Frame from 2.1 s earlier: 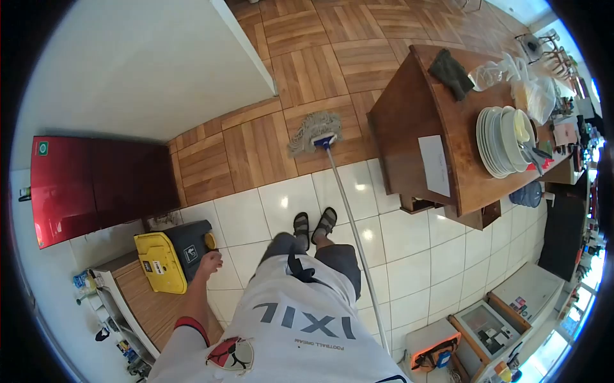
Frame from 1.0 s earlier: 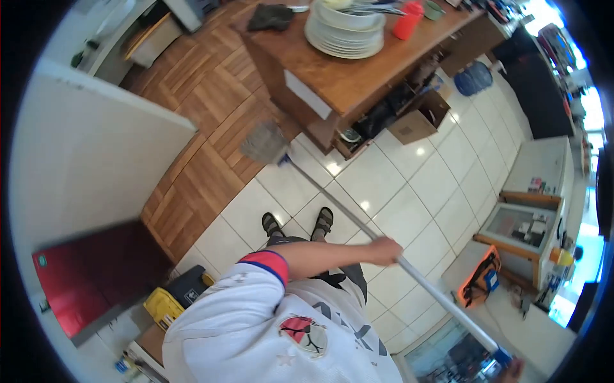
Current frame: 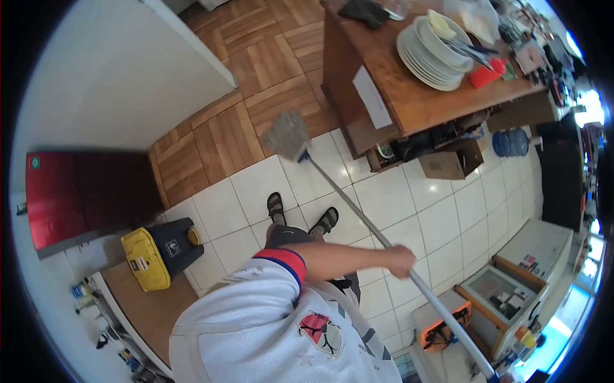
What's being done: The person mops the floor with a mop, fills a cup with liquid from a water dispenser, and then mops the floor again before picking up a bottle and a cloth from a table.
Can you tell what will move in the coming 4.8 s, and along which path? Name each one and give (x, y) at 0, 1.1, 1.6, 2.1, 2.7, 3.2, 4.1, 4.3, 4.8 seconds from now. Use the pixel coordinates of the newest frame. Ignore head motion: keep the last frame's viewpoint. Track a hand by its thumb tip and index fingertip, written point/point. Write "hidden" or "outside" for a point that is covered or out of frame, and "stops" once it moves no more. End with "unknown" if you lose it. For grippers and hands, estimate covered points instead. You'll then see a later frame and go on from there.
string mop with a silver handle: (363, 218) hidden (152, 182) (219, 209) (179, 204) (247, 219) (462, 353) (454, 362) (466, 359)

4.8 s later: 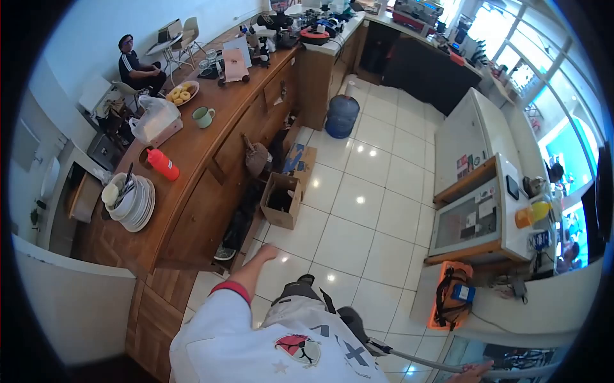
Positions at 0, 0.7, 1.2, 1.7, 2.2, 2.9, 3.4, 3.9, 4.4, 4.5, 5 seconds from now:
string mop with a silver handle: (427, 364) (458, 207) (451, 137) (455, 115) (462, 124) (480, 175) (484, 163) (481, 181) (468, 166) stops
left hand: (278, 251)/(275, 252) (472, 186)/(474, 176) (469, 111)/(462, 112) (473, 95)/(469, 95) (480, 109)/(476, 107) (416, 90)/(413, 91) (422, 107)/(419, 108) (413, 114)/(409, 116) (395, 138)/(393, 143) (388, 141)/(385, 147) (241, 117)/(232, 122)
right hand: (487, 367)/(475, 366) (518, 155)/(510, 158) (500, 78)/(497, 86) (503, 72)/(498, 78) (509, 85)/(504, 88) (505, 142)/(502, 147) (513, 136)/(510, 139) (510, 158)/(510, 160) (466, 123)/(466, 125) (462, 120)/(462, 122) (403, 103)/(404, 106)

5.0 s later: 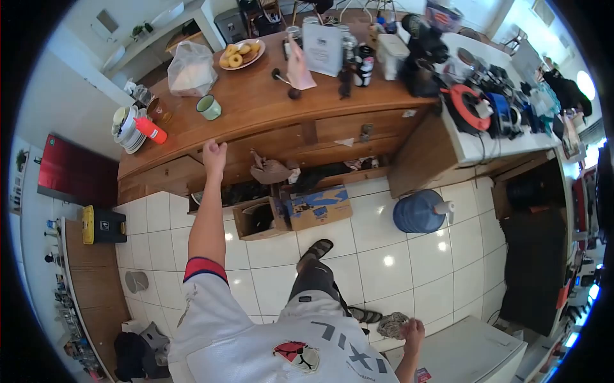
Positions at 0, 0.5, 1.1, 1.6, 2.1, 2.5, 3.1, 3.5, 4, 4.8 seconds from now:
green enamel mug with a blue rim: (208, 107) (212, 102) (424, 232) (445, 240) (445, 225) stops
left hand: (226, 145)/(216, 142) (223, 109)/(210, 100) (417, 245)/(427, 219) (446, 221)/(458, 210) (446, 214)/(459, 206) stops
right hand: (418, 320)/(414, 322) (398, 271)/(395, 273) (424, 250)/(423, 249) (442, 247)/(439, 249) (443, 232)/(440, 234) stops

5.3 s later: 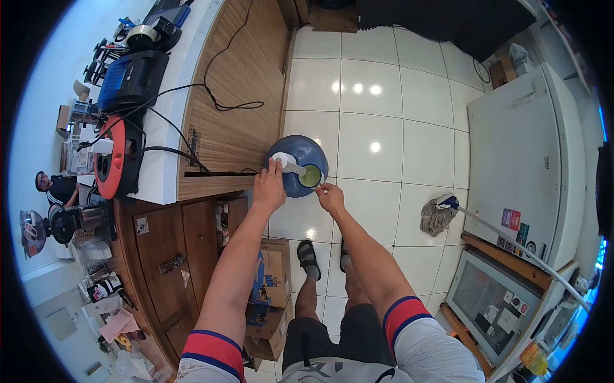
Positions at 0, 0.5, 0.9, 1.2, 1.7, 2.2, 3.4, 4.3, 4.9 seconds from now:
green enamel mug with a blue rim: (310, 176) (310, 176) (311, 176) (312, 177) (322, 214) (317, 288) (266, 296) (146, 357) hidden
left hand: (279, 190)/(277, 160) (282, 191)/(277, 160) (282, 191)/(276, 160) (282, 191)/(276, 161) (309, 264)/(304, 254) (321, 245)/(320, 235) (313, 245)/(313, 236) (285, 373)/(287, 370) (245, 353)/(248, 349)
right hand: (316, 187)/(319, 188) (316, 187)/(319, 188) (317, 187)/(320, 188) (319, 188)/(323, 189) (349, 224)/(355, 216) (331, 313)/(346, 298) (279, 309)/(287, 296) (148, 361)/(150, 356) (266, 295)/(272, 286)

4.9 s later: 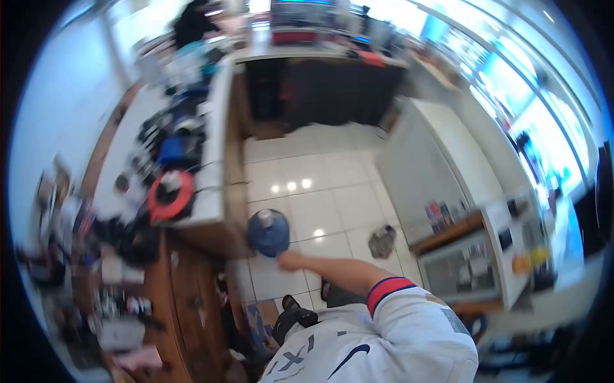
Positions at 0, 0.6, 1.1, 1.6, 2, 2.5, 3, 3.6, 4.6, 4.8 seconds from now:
string mop with a silver handle: (436, 225) (436, 225) (463, 208) (435, 256) (432, 296) (460, 330) outside outside hidden hidden
left hand: (275, 363)/(276, 362) (323, 262)/(319, 263) (429, 216)/(424, 215) (474, 235)/(470, 233) (477, 280)/(478, 283) outside/(505, 382) unknown
right hand: (283, 267)/(285, 263) (498, 225)/(498, 228) (520, 177)/(518, 182) (554, 204)/(550, 212) (563, 319)/(566, 313) outside outside unknown

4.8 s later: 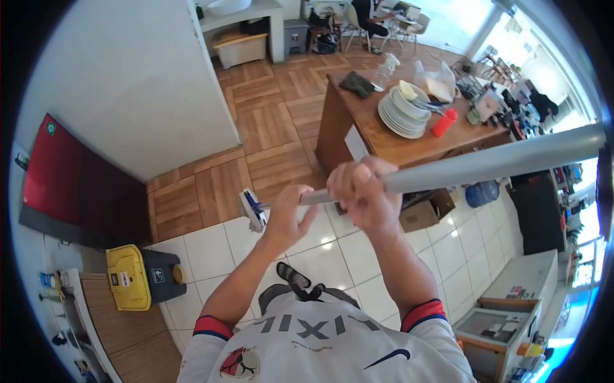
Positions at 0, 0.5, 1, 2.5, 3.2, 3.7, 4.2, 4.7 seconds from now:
string mop with a silver handle: (307, 198) (358, 226) (370, 155) (465, 183) (478, 365) outside hidden outside
left hand: (317, 208)/(309, 192) (363, 225)/(356, 224) (370, 165)/(365, 170) (463, 219)/(458, 218) (406, 296)/(406, 291) (383, 261)/(372, 258) (472, 300)/(468, 298) (461, 331)/(457, 329)
right hand: (374, 167)/(372, 191) (519, 203)/(506, 215) (425, 123)/(425, 126) (539, 181)/(523, 183) unknown

